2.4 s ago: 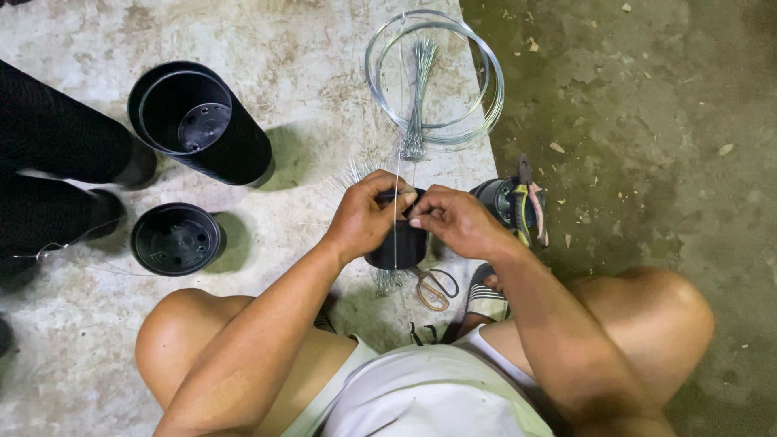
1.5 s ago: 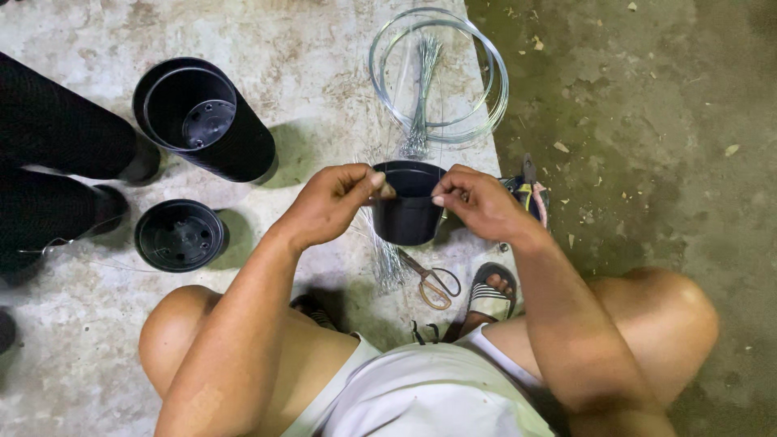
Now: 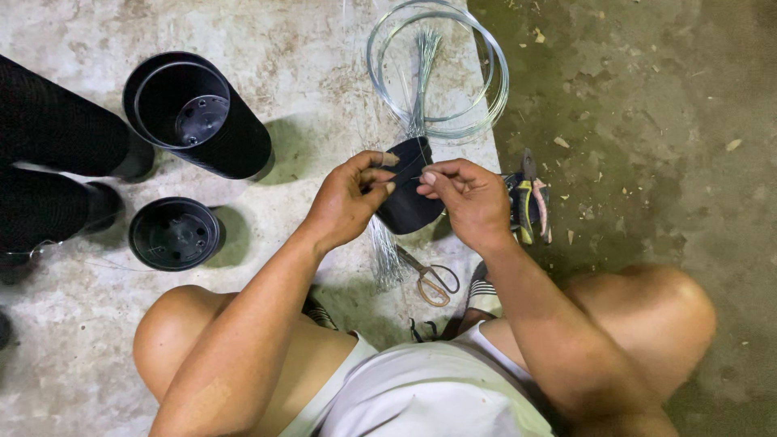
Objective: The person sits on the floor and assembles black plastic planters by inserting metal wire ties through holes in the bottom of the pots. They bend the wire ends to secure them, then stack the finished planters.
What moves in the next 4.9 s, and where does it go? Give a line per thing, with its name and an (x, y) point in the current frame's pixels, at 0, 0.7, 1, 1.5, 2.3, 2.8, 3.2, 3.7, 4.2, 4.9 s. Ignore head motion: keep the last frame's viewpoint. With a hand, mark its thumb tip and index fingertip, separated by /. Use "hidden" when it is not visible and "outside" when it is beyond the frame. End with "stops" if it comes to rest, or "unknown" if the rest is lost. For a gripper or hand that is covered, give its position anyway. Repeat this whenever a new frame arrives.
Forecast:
black plastic pot: (408, 192) (401, 209) (401, 221) (406, 218) (413, 202) (414, 200) (406, 194) (405, 196) (406, 203) (397, 198)
thin wire hanger: (370, 103) (349, 107) (362, 143) (351, 130) (362, 97) (364, 87) (353, 94) (351, 92) (372, 116) (372, 111)
left hand: (390, 190)/(394, 163) (392, 190)/(397, 182) (396, 195)/(401, 188) (401, 193)/(405, 183) (402, 187)/(404, 176) (403, 187)/(407, 176) (409, 184)/(406, 176) (411, 179)/(404, 177) (416, 179)/(411, 180) (411, 182)/(408, 183)
right hand: (432, 178)/(427, 172) (415, 190)/(416, 181) (412, 190)/(415, 183) (421, 185)/(420, 183) (431, 178)/(430, 175) (429, 178)/(428, 174) (419, 191)/(422, 183) (420, 191)/(424, 190) (420, 194)/(427, 197) (418, 193)/(422, 197)

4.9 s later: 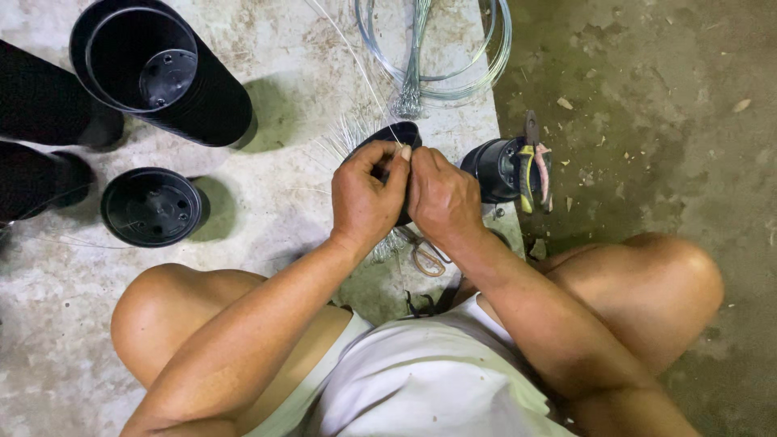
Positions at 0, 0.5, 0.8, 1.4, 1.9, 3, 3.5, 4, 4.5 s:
black plastic pot: (391, 170) (403, 180) (406, 183) (395, 142) (397, 154) (416, 195) (405, 186) (416, 201) (414, 201)
thin wire hanger: (362, 73) (382, 90) (392, 88) (426, 73) (427, 84) (436, 84) (446, 91) (456, 92) (433, 92)
left hand: (406, 152)/(403, 153) (409, 153)/(402, 154) (411, 159)/(407, 155) (410, 176)/(406, 164) (409, 177)/(404, 170) (419, 179)/(406, 164) (421, 184)/(407, 167) (424, 189)/(412, 172) (418, 180)/(407, 166)
right hand: (413, 165)/(418, 169) (415, 171)/(422, 166) (417, 171)/(420, 165) (418, 179)/(424, 172) (420, 181)/(424, 174) (428, 166)/(415, 155) (426, 178)/(427, 177) (436, 182)/(430, 180) (426, 174)/(423, 171)

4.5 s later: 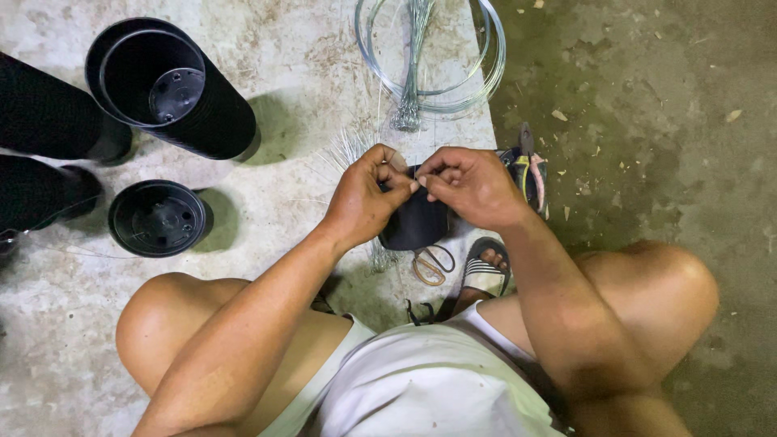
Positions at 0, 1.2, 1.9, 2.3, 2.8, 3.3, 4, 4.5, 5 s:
black plastic pot: (413, 209) (402, 221) (402, 215) (401, 207) (388, 176) (382, 179) (305, 184) (332, 199) (181, 218)
thin wire hanger: (431, 103) (397, 101) (383, 98) (391, 90) (328, 132) (320, 113) (317, 131) (335, 136) (81, 202)
left hand: (416, 188)/(405, 174) (405, 173)/(402, 173) (404, 164)/(402, 165) (405, 165)/(398, 166) (308, 80)/(272, 60) (306, 92)/(314, 94) (314, 137)/(321, 122) (193, 148)/(168, 105) outside
right hand: (424, 182)/(421, 179) (410, 190)/(418, 189) (413, 199)/(412, 193) (409, 201)/(411, 194) (388, 216)/(392, 213) (382, 217)/(384, 214) (390, 164)/(398, 151) (370, 191)/(365, 194) (277, 186)/(273, 189)

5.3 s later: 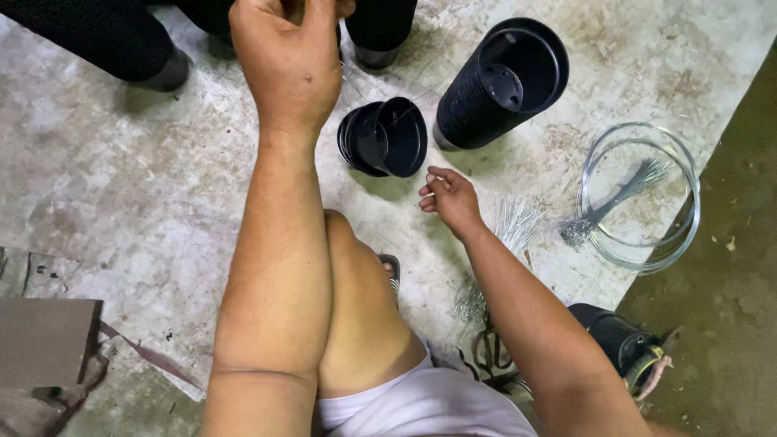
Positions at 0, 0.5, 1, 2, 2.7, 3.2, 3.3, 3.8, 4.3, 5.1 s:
black plastic pot: (392, 137) (403, 144) (403, 154) (404, 142) (397, 154) (400, 157) (403, 157) (398, 156) (396, 157) (384, 165)
thin wire hanger: (358, 79) (395, 109) (456, 147) (397, 106) (411, 104) (451, 130) (457, 125) (441, 132) (441, 146) (374, 111)
thin wire hanger: hidden hidden (357, 102) (360, 74) (352, 72) (361, 71) (364, 72) (348, 71) (368, 73) (367, 98)
left hand: outside (347, 96)/(339, 40) (355, 101)/(361, 87) (349, 109)/(358, 94) (348, 104)/(356, 84) (347, 104)/(357, 86) (348, 106)/(356, 89) (351, 104)/(340, 71) (376, 81)/(368, 51) (400, 56)/(361, 92)
right hand: (432, 178)/(429, 171) (424, 170)/(429, 168) (419, 167)/(419, 164) (420, 164)/(421, 158) (419, 169)/(420, 173) (418, 174)/(421, 170) (423, 175)/(424, 170) (415, 168)/(443, 143) (383, 203)/(377, 180) (379, 206)/(375, 199)

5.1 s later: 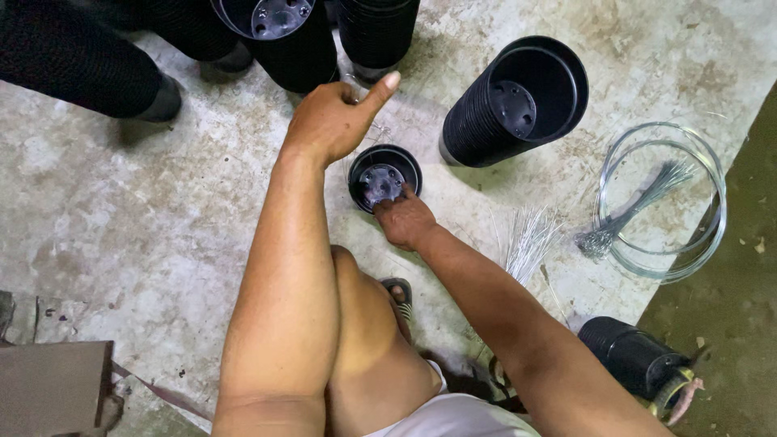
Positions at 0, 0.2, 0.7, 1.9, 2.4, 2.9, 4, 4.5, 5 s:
thin wire hanger: (370, 134) (360, 130) (362, 120) (362, 123) (373, 134) (386, 149) stops
thin wire hanger: (362, 121) (354, 125) (354, 110) (348, 109) hidden hidden (366, 143) stops
thin wire hanger: (552, 289) (552, 289) (552, 289) (552, 289) (552, 289) (552, 289) (567, 311) (711, 314) (618, 283)
left hand: (393, 77)/(357, 112) (380, 66)/(359, 121) (364, 113)/(357, 113) (370, 98)/(320, 37) (454, 103)/(439, 48) (583, 224)/(627, 176) (588, 276)/(608, 238) (672, 349)/(661, 341) (629, 214)/(637, 212)
right hand: (383, 219)/(378, 211) (373, 219)/(380, 212) (362, 221)/(381, 211) (496, 302)/(503, 284) (520, 313)/(514, 316) (482, 324)/(489, 320) (557, 346)/(554, 349) (647, 378)/(630, 373) (557, 353)/(539, 352)

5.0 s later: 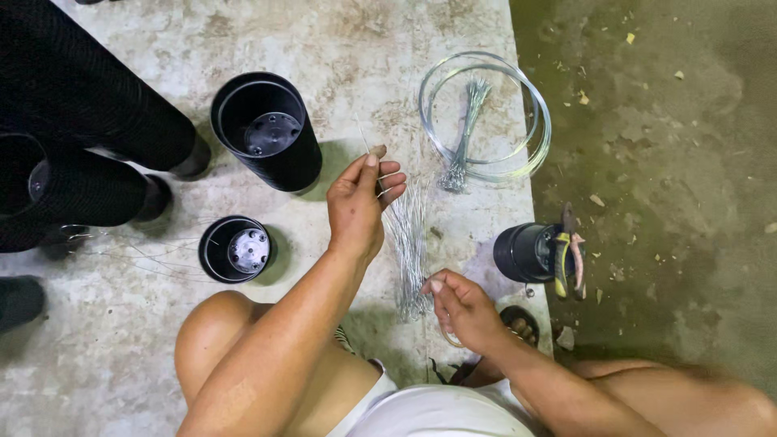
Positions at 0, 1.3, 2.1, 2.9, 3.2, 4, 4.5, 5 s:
thin wire hanger: (391, 212) (415, 248) (461, 241) (456, 240) (456, 210) (450, 236) stops
left hand: (370, 159)/(384, 151) (458, 258)/(467, 251) (458, 251)/(466, 247) (443, 248)/(441, 243) (440, 221)/(432, 210) (442, 221)/(450, 210) (436, 219)/(446, 209) (433, 219)/(445, 210)
right hand: (435, 285)/(425, 295) (478, 258)/(480, 244) (473, 246)/(480, 246) (463, 251)/(462, 238) (472, 236)/(467, 235) (453, 250)/(449, 251) (458, 251)/(455, 254) (457, 252)/(460, 263)

